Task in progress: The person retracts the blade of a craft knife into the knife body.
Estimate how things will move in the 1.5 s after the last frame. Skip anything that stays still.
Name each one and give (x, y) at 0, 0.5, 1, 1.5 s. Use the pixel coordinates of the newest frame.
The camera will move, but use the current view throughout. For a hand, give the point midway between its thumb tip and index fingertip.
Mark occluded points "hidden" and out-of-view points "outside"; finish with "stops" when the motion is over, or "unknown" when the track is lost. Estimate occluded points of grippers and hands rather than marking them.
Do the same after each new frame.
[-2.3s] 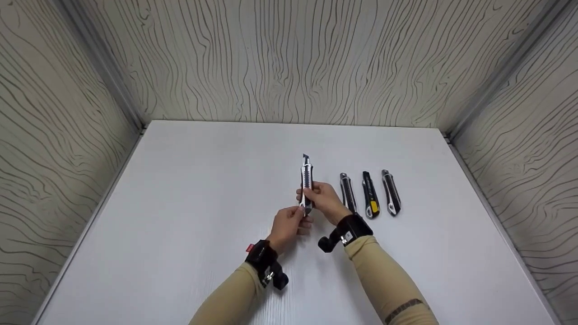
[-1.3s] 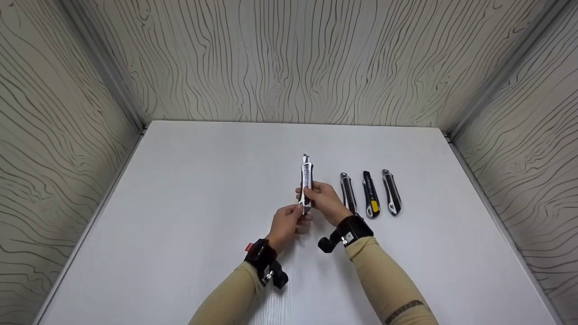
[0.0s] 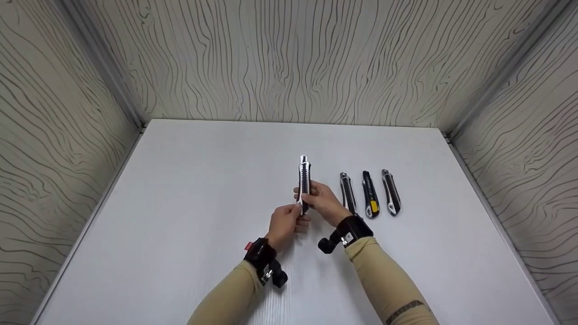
silver and black craft knife: (304, 185) (303, 186) (310, 191) (319, 193)
left hand: (311, 216) (310, 217) (318, 223) (326, 225)
right hand: (307, 198) (307, 200) (315, 204) (325, 204)

